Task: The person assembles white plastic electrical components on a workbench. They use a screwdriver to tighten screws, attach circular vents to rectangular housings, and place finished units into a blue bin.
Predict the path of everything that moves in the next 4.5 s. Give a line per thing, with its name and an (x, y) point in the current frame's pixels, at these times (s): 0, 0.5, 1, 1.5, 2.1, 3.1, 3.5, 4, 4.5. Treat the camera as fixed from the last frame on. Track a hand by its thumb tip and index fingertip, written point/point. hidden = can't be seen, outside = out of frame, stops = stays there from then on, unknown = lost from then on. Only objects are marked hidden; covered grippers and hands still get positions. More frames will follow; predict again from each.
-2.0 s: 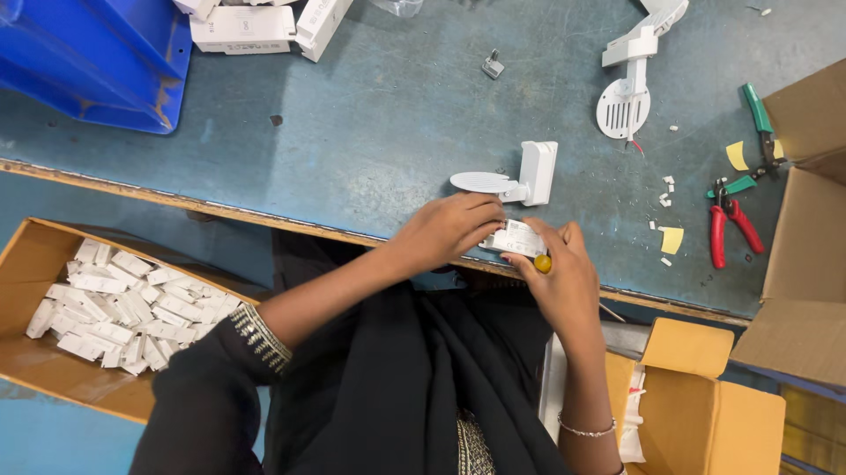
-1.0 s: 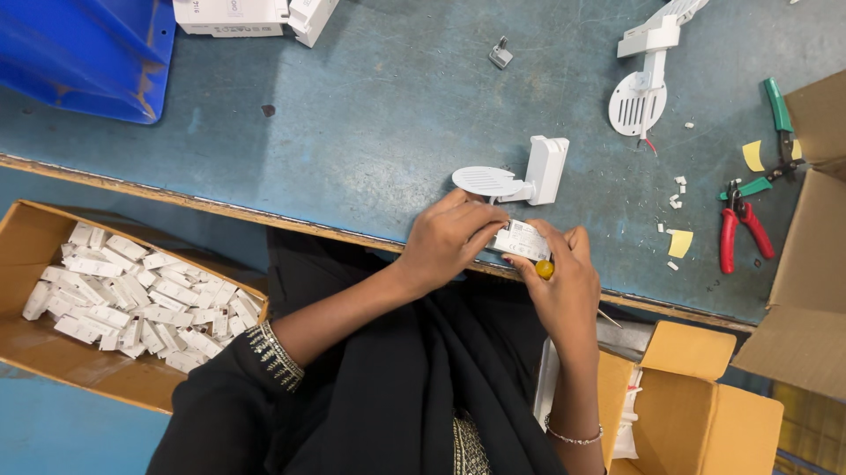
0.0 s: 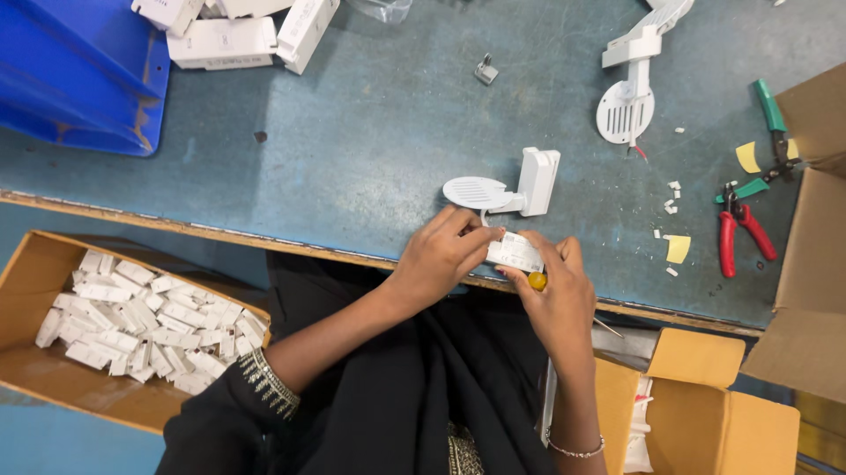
yellow-handled screwdriver: (542, 284) (543, 282) (543, 283) (541, 282) (538, 280) (539, 283) (703, 329) (610, 275) (600, 266)
right hand: (501, 268)/(526, 233) (503, 267)/(527, 232) (503, 267)/(529, 232) (503, 266)/(529, 231) (499, 263)/(526, 232) (499, 266)/(527, 230) outside/(752, 364) (778, 309)/(665, 303) (751, 279)/(669, 301)

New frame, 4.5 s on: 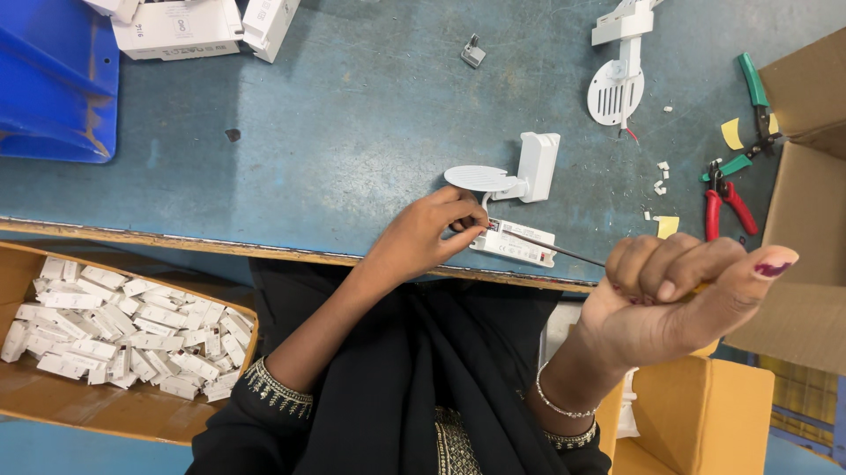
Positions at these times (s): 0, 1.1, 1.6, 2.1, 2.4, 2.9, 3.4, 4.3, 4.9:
white circular vent with hinged rectangular housing: (510, 179) (517, 179) (520, 178) (522, 175) (519, 174) (519, 175) (538, 183) (541, 193) (554, 177)
white rectangular driver module with label: (516, 243) (531, 241) (530, 245) (533, 245) (529, 243) (536, 244) (549, 243) (535, 254) (536, 246)
yellow-handled screwdriver: (615, 268) (588, 257) (587, 253) (588, 250) (586, 251) (591, 255) (598, 254) (548, 255) (548, 258)
left hand: (480, 232)/(481, 222) (487, 231)/(487, 222) (492, 226)/(492, 223) (478, 228)/(498, 220) (483, 222)/(490, 214) (481, 228)/(497, 222) (495, 228)/(507, 227) (498, 230)/(502, 226) (508, 207)/(497, 211)
right hand: (782, 284)/(687, 301) (730, 253)/(649, 289) (725, 234)/(643, 288) (727, 230)/(647, 285) (728, 238)/(643, 289) (734, 239)/(657, 292) (738, 245)/(666, 289) (519, 263)/(543, 227) (520, 259)/(547, 224)

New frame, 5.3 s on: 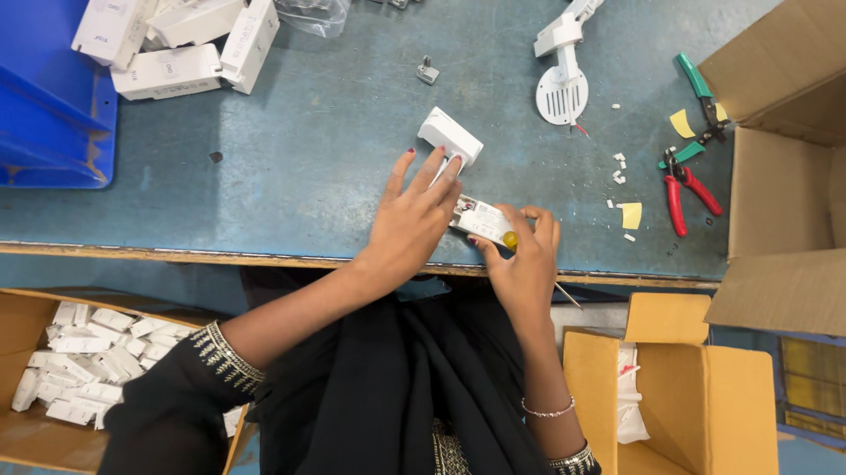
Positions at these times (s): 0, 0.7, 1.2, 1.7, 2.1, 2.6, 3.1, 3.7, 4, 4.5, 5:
white circular vent with hinged rectangular housing: (446, 149) (456, 163) (449, 150) (453, 157) (453, 157) (464, 157) (463, 161) (463, 158) (469, 152) (464, 161) (463, 160)
yellow-handled screwdriver: (516, 244) (539, 150) (556, 154) stops
small gray plastic cap: (427, 73) (427, 73) (422, 67) (521, 160) (505, 202) (510, 201) (510, 203) (507, 202) (509, 203) (510, 207) (497, 199)
left hand: (444, 210)/(455, 179) (444, 224)/(443, 191) (435, 229)/(450, 215) (450, 225)/(465, 208) (460, 214)/(463, 204) (455, 211)/(458, 204) (455, 215)/(457, 208) (433, 202)/(460, 180) (431, 216)/(471, 178) (433, 217)/(459, 182) (437, 216)/(466, 183)
right hand: (476, 242)/(500, 208) (509, 148)/(532, 144) (413, 83)/(408, 61) (541, 155)/(528, 146) (520, 192)/(505, 191) (522, 190)/(503, 191) (522, 192)/(508, 190) (520, 197)/(510, 192) (506, 212)/(512, 188) (508, 221)/(514, 199) (500, 219)/(507, 190)

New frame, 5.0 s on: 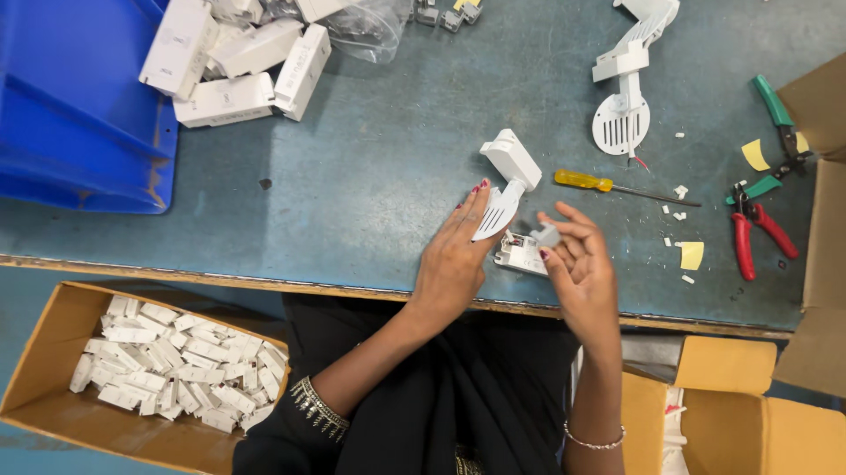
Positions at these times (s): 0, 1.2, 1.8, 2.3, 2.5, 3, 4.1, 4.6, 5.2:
white circular vent with hinged rectangular housing: (509, 187) (485, 201) (458, 218) (462, 215) (463, 215) (462, 217) (471, 188) (494, 172) (501, 163)
small gray plastic cap: (546, 236) (528, 234) (510, 245) (509, 244) (507, 244) (509, 245) (505, 235) (520, 232) (545, 246)
left hand: (478, 243)/(511, 212) (474, 176)/(466, 160) (445, 206)/(438, 161) (443, 205)/(438, 170) (444, 205)/(439, 170) (442, 207)/(438, 172) (495, 299)/(468, 234) (493, 227)/(497, 204) (507, 202)/(513, 198)
right hand: (545, 252)/(555, 222) (535, 249)/(539, 223) (517, 260)/(512, 233) (513, 259)/(505, 232) (509, 260)/(505, 231) (512, 259)/(507, 234) (501, 249)/(513, 225) (512, 247)/(532, 226) (538, 245)/(555, 224)

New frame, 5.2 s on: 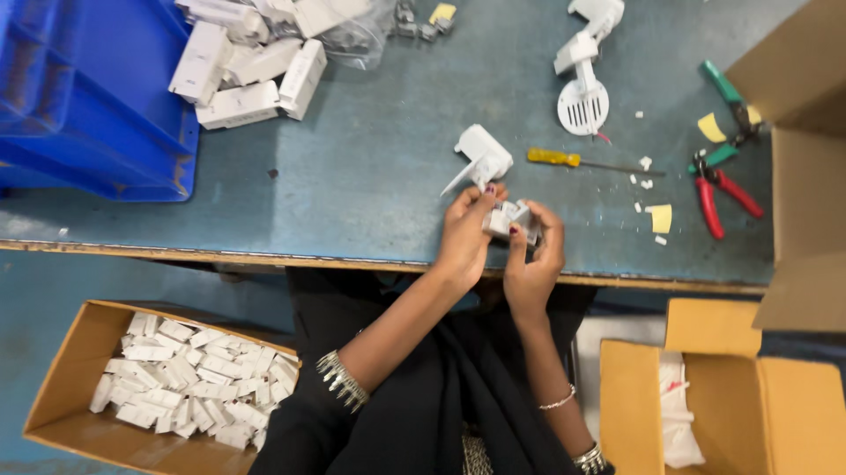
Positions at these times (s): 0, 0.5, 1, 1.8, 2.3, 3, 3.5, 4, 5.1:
white circular vent with hinged rectangular housing: (480, 162) (486, 150) (485, 139) (484, 146) (486, 150) (507, 147) (519, 151) (517, 157) (515, 160)
white rectangular driver module with label: (509, 224) (510, 205) (521, 200) (521, 198) (517, 203) (526, 189) (542, 200) (556, 202) (549, 210)
small gray plastic cap: (521, 227) (529, 214) (537, 208) (520, 185) hidden hidden hidden hidden hidden
left hand: (487, 195)/(493, 192) (488, 186)/(496, 181) (499, 180)/(506, 169) (500, 180)/(510, 170) (514, 189)/(512, 174) (535, 184)/(539, 183) (542, 197)/(544, 185) (541, 200)/(548, 183) (537, 203)/(538, 186)
right hand: (514, 226)/(528, 207) (511, 216)/(523, 194) (522, 211)/(543, 193) (512, 197)/(522, 170) (508, 199)/(513, 176) unknown

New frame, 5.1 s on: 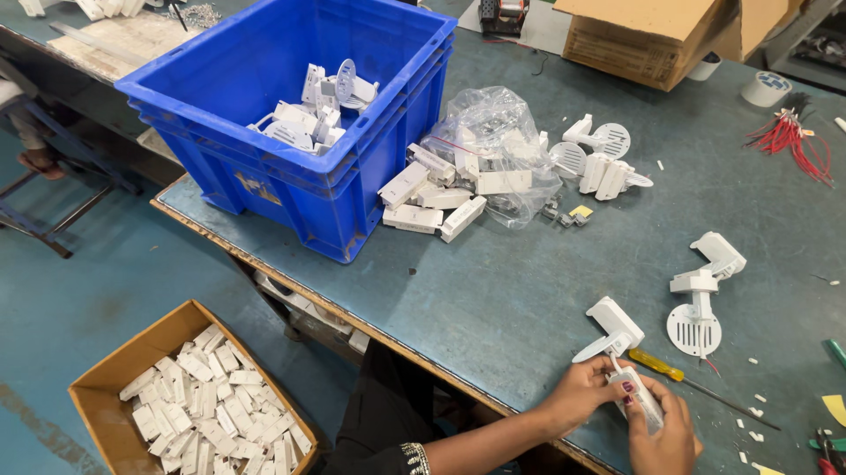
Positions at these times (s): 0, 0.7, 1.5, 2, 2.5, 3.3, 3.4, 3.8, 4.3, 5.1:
left hand: (625, 386)/(630, 370) (624, 385)/(629, 364) (618, 372)/(628, 362) (619, 377)/(633, 365) (612, 379)/(630, 367) (617, 379)/(627, 362) (614, 380)/(626, 363) (609, 381)/(623, 364) (615, 377)/(629, 365) (613, 369)/(621, 360)
right hand: (630, 402)/(644, 381) (627, 392)/(645, 373) (623, 377)/(645, 375) (627, 389)/(648, 379) (618, 390)/(644, 381) (631, 394)/(638, 378) (626, 395)/(640, 381) (624, 399)/(640, 379) (618, 393)/(642, 379) (618, 388)/(635, 371)

